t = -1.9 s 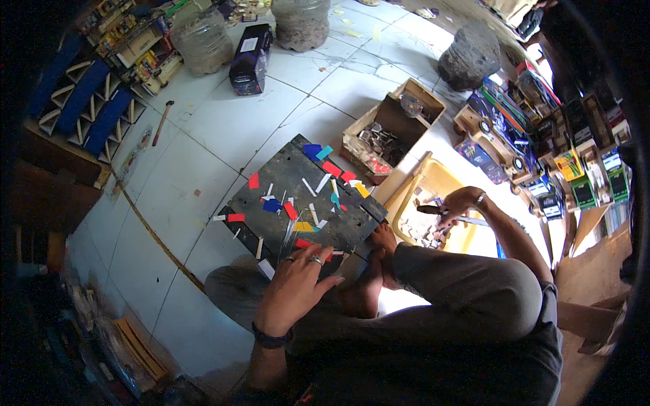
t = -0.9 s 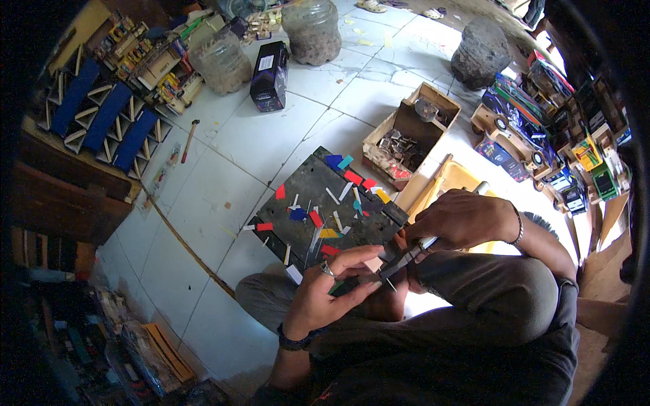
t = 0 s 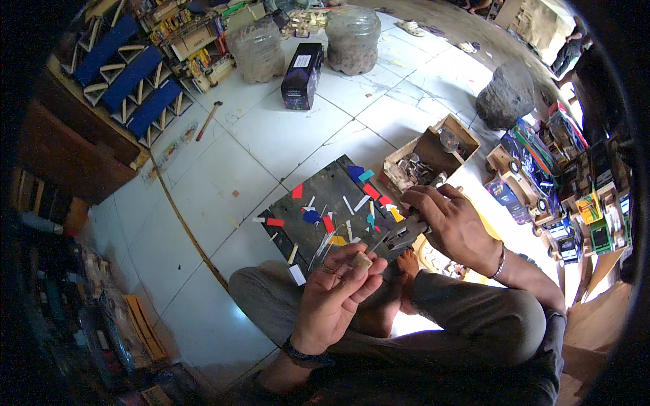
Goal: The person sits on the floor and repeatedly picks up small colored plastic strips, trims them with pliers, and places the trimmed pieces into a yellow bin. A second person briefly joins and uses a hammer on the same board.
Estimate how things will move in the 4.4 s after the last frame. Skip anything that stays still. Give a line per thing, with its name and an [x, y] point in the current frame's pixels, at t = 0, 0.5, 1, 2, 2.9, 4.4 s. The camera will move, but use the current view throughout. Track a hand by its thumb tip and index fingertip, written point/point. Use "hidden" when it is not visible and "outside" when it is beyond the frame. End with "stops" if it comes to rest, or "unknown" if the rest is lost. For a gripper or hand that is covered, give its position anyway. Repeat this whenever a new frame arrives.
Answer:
metal pliers: [408, 230] [409, 240] [409, 241] [411, 244] [412, 266] [398, 248]
small wooden block with wire: [362, 261] [376, 268] [376, 266] [378, 264] [380, 281] [368, 266]
left hand: [356, 273]/[357, 245] [368, 279]/[371, 251] [369, 277]/[372, 252] [362, 269]/[375, 270] [372, 278]/[380, 276] [375, 269]/[367, 256]
right hand: [425, 222]/[408, 199] [420, 239]/[407, 214] [421, 234]/[403, 210] [417, 248]/[411, 220] [412, 280]/[403, 249] [410, 255]/[401, 225]

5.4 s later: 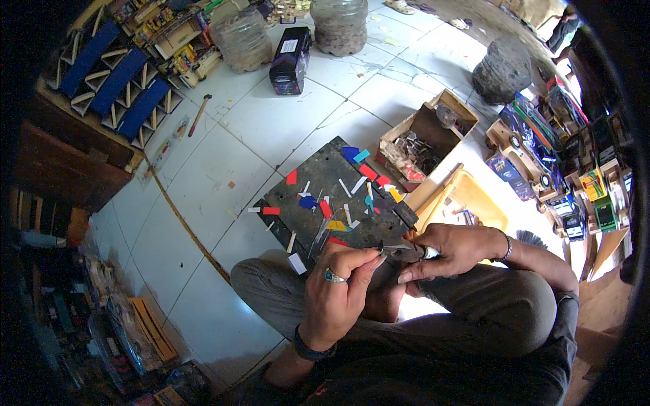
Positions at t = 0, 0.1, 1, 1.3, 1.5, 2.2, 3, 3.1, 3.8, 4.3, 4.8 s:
metal pliers: [411, 252] [412, 255] [409, 214] [469, 127] [497, 105] [470, 221] [470, 230] [469, 231] [458, 233] [425, 237] [403, 224]
left hand: [376, 262]/[370, 250] [377, 262]/[370, 250] [390, 263]/[383, 243] [383, 263]/[375, 223] [380, 266]/[372, 228] [374, 284]/[372, 253] [376, 284]/[372, 256] [376, 283]/[372, 256] [387, 270]/[387, 233] [370, 259]/[368, 232] [372, 258]/[359, 237]
right hand: [406, 283]/[411, 273] [408, 286]/[412, 278] [397, 234]/[399, 224] [453, 134]/[453, 133] [482, 104]/[483, 117] [468, 229]/[470, 225] [465, 241]/[468, 234] [465, 240]/[469, 234] [470, 258]/[459, 251] [439, 253]/[428, 238] [417, 230]/[404, 200]

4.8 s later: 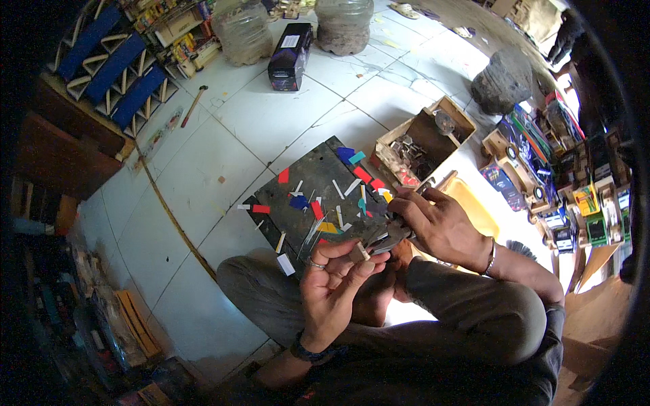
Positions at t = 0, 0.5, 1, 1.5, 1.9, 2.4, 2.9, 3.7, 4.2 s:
metal pliers: [397, 230] [401, 231] [403, 231] [404, 229] [406, 232] [414, 253] [410, 235] [407, 227] [407, 226]
small wooden block with wire: [360, 254] [365, 253] [366, 252] [367, 251] [369, 251] [374, 266] [369, 262] [364, 262] [362, 260]
left hand: [366, 264]/[352, 241] [373, 267]/[358, 243] [372, 265]/[358, 242] [372, 263]/[359, 244] [371, 266]/[363, 243] [367, 280]/[370, 254] [369, 275]/[369, 253] [371, 273]/[370, 250] [369, 269]/[366, 245]
right hand: [410, 237]/[399, 206] [413, 228]/[402, 207] [412, 225]/[404, 206] [410, 229]/[405, 208] [409, 243]/[405, 212] [409, 276]/[408, 248] [412, 245]/[410, 219] [410, 240]/[411, 205] [414, 239]/[411, 205]

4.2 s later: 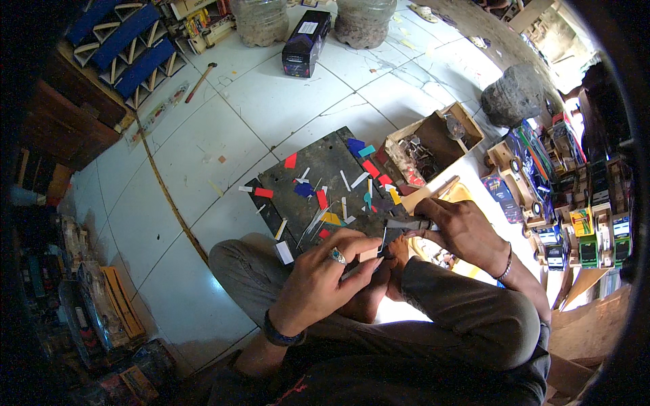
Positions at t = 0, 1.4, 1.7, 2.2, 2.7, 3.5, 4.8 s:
metal pliers: [412, 224] [408, 232] [429, 196] [486, 179] [450, 245] [445, 240] [406, 197]
small wooden block with wire: [369, 255] [378, 256] [395, 221] hidden hidden hidden hidden
left hand: [375, 264]/[375, 240] [377, 263]/[371, 250] [381, 269]/[376, 228] [367, 269]/[364, 240] [364, 280]/[364, 253] [362, 278]/[363, 252] [351, 235]/[349, 227]
right hand: [418, 238]/[419, 204] [398, 258]/[392, 234] [423, 209]/[424, 205] [477, 179]/[479, 186] [445, 254]/[452, 248] [443, 251]/[449, 250] [393, 217]/[386, 206]

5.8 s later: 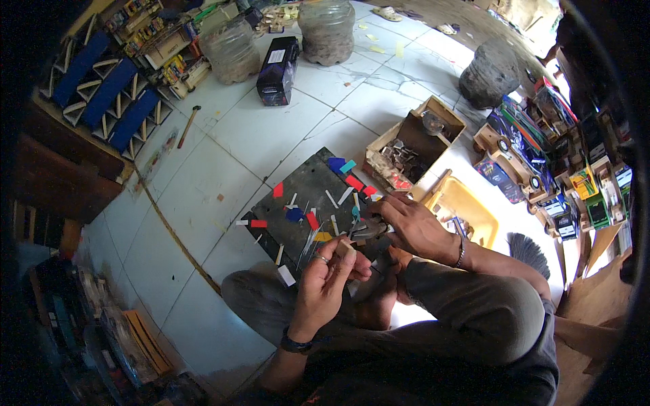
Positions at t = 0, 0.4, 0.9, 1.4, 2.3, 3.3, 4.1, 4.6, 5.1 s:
metal pliers: [375, 228] [378, 230] [380, 231] [380, 232] [387, 243] [386, 241] [386, 222] [384, 229] [384, 240]
small wooden block with wire: [343, 249] [350, 251] [350, 249] [348, 247] [351, 251] [351, 250] [354, 249] stops
left hand: [347, 253]/[354, 240] [356, 256]/[363, 249] [355, 255]/[363, 248] [357, 256]/[354, 238] [356, 259]/[355, 240] [358, 262]/[354, 235] [354, 259]/[356, 235] [356, 255]/[352, 239] [353, 253]/[350, 246]
right hand: [384, 231]/[371, 208] [387, 237]/[379, 214] [387, 237]/[381, 216] [385, 239]/[381, 216] [387, 260]/[375, 241] [385, 249]/[377, 227] [390, 233]/[388, 211] [393, 234]/[388, 211] [384, 263]/[381, 241]

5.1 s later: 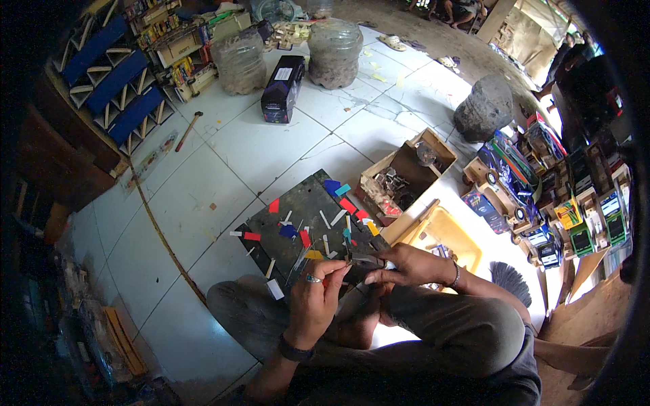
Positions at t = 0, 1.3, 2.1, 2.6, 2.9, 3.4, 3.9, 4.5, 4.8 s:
metal pliers: [373, 262] [464, 165] [385, 231] [375, 235] [375, 238] stops
small wooden block with wire: hidden [348, 259] [343, 251] [343, 246] [346, 249] stops
left hand: [344, 271]/[342, 264] [354, 285]/[350, 255] [354, 264]/[352, 244] [348, 258]/[329, 231] [351, 262]/[330, 233] [352, 262]/[332, 232] [353, 261]/[335, 233] [352, 253]/[348, 235] [353, 254]/[348, 234]
right hand: [371, 283]/[369, 263] [455, 156]/[449, 167] [386, 243]/[382, 226] [384, 244]/[379, 222] [383, 247]/[379, 226] [383, 249]/[379, 226] [377, 252]/[379, 228] stops

